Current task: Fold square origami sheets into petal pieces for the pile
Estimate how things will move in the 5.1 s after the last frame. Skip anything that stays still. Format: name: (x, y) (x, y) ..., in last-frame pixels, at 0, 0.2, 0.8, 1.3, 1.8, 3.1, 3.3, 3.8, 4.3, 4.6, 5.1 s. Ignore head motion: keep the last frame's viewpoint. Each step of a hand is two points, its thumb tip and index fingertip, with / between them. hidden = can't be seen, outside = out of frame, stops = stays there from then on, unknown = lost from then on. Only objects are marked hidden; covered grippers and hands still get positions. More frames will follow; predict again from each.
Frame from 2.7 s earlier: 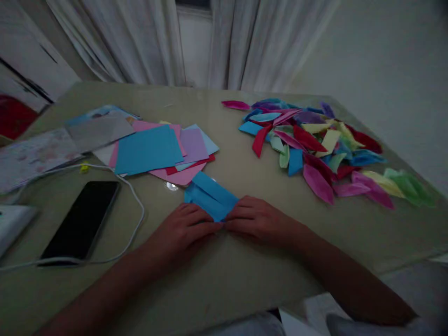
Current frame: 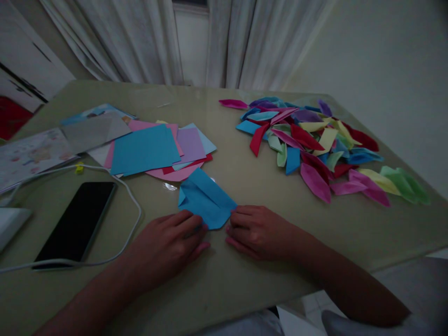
blue origami sheet: (207, 199) (207, 203) (216, 213) (213, 212) (212, 212) (211, 208) stops
left hand: (206, 242)/(206, 235) (205, 238)/(203, 237) (205, 235)/(210, 235) (205, 233)/(213, 223) (206, 233)/(215, 217) (201, 236)/(222, 234) (201, 240)/(223, 237) (204, 244)/(224, 241) (204, 244)/(225, 241) stops
right hand: (227, 236)/(235, 237) (227, 234)/(234, 227) (228, 255)/(216, 230) (227, 264)/(214, 230) (225, 271)/(212, 233) (236, 237)/(236, 237) (229, 238)/(228, 234) (224, 232)/(230, 226) (224, 228)/(230, 223) (223, 228)/(229, 222) (229, 228)/(235, 214)

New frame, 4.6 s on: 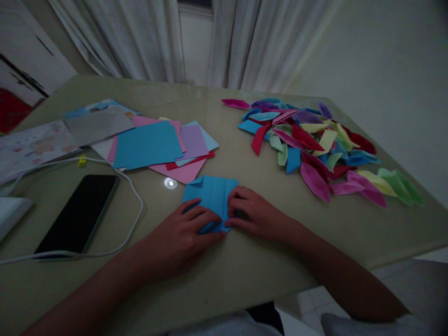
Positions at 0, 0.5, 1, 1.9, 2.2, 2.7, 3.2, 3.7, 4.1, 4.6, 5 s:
blue origami sheet: (211, 202) (211, 201) (206, 213) (230, 245) stops
left hand: (206, 241)/(228, 236) (206, 242)/(228, 235) (219, 258)/(232, 245) (214, 240)/(225, 229) (209, 241)/(228, 228) (209, 226)/(218, 214) (210, 227)/(219, 215) stops
right hand: (224, 224)/(230, 219) (230, 224)/(236, 211) (229, 203)/(235, 194) (227, 207)/(224, 202) (229, 207)/(222, 205) (229, 207)/(221, 203) (230, 208)/(223, 207) (229, 209)/(224, 210) (226, 203)/(226, 202) (230, 207)/(224, 208) (229, 209)/(225, 209)

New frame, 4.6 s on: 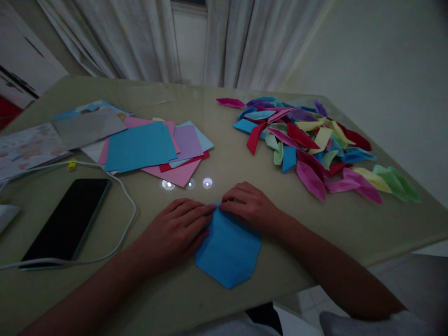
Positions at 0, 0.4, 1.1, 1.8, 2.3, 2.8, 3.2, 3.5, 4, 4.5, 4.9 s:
blue origami sheet: (228, 245) (228, 246) (228, 245) (237, 232) (238, 221) (231, 212) (220, 207) (206, 196) (206, 199) stops
left hand: (207, 230)/(214, 220) (208, 229)/(214, 220) (209, 229)/(220, 215) (199, 224)/(216, 218) (217, 246)/(221, 246) (212, 215)/(214, 204) (202, 213)/(205, 202) (194, 195)/(195, 200) (188, 194)/(186, 213) (189, 197)/(188, 211) (187, 199)/(188, 211)
right hand: (225, 208)/(219, 209) (224, 210)/(220, 210) (230, 207)/(225, 207) (266, 193)/(248, 192) (271, 241)/(262, 234) (250, 204)/(247, 195) (235, 202)/(232, 191) (219, 189)/(223, 189) (220, 190)/(220, 190) (221, 190)/(221, 188) (222, 191)/(227, 185)

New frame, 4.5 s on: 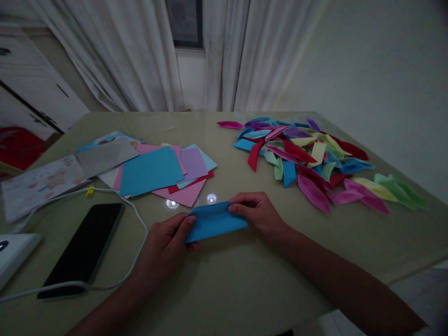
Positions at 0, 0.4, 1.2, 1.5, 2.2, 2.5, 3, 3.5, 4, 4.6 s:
blue origami sheet: (216, 220) (215, 219) (216, 221) (215, 222) (216, 219) (216, 219) (217, 221) (215, 216) (225, 226) (216, 202)
left hand: (196, 217)/(196, 231) (195, 219)/(196, 232) (196, 221)/(198, 228) (195, 223)/(201, 223) (197, 220)/(201, 227) (198, 221)/(198, 232) (199, 223)/(199, 234) (197, 218)/(196, 231) (220, 238)/(218, 248) (206, 228)/(195, 197)
right hand: (226, 209)/(226, 206) (227, 210)/(232, 203) (228, 210)/(235, 207) (227, 214)/(235, 209) (228, 211)/(234, 209) (228, 211)/(234, 208) (227, 210)/(232, 204) (229, 200)/(231, 206) (233, 199)/(228, 219) (237, 190)/(238, 187)

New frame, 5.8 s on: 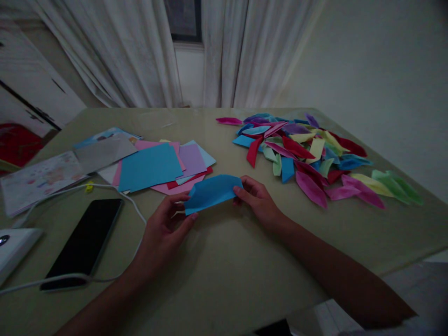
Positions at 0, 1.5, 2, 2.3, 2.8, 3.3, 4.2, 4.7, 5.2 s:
blue origami sheet: (214, 193) (217, 208) (227, 207) (223, 204) (213, 195) (215, 197) (212, 201) (213, 202) (211, 205)
left hand: (197, 213)/(190, 198) (196, 211)/(191, 201) (205, 223)/(199, 202) (208, 221)/(204, 221) (203, 214)/(200, 213) (212, 227)/(208, 222) (215, 237)/(214, 223) (216, 236)/(216, 221) (218, 233)/(220, 229)
right hand: (233, 187)/(234, 191) (231, 190)/(233, 187) (220, 216)/(220, 205) (219, 222)/(217, 209) (219, 234)/(213, 223) (216, 232)/(216, 229) (217, 226)/(220, 224) (218, 226)/(221, 225) (218, 228)/(227, 221)

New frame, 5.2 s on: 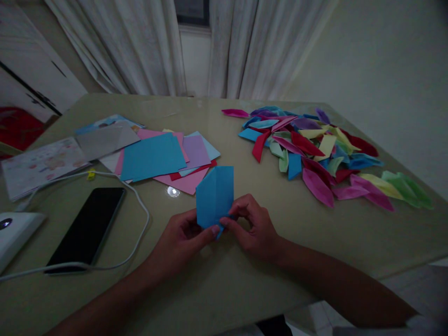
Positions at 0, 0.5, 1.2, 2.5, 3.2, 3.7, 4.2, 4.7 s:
blue origami sheet: (215, 199) (209, 197) (214, 200) (213, 210) (228, 252) (230, 245) (228, 248) (228, 248)
left hand: (222, 227)/(223, 223) (218, 224)/(218, 225) (222, 236)/(223, 225) (193, 195)/(194, 198) (213, 223)/(214, 218) (215, 216)/(212, 218) (217, 217)/(215, 219) (215, 223)/(214, 222)
right hand: (222, 222)/(231, 216) (221, 223)/(232, 237) (221, 226)/(227, 236) (225, 209)/(240, 215) (219, 223)/(218, 213) (223, 220)/(222, 220) (231, 227)/(219, 224) (220, 227)/(218, 221)

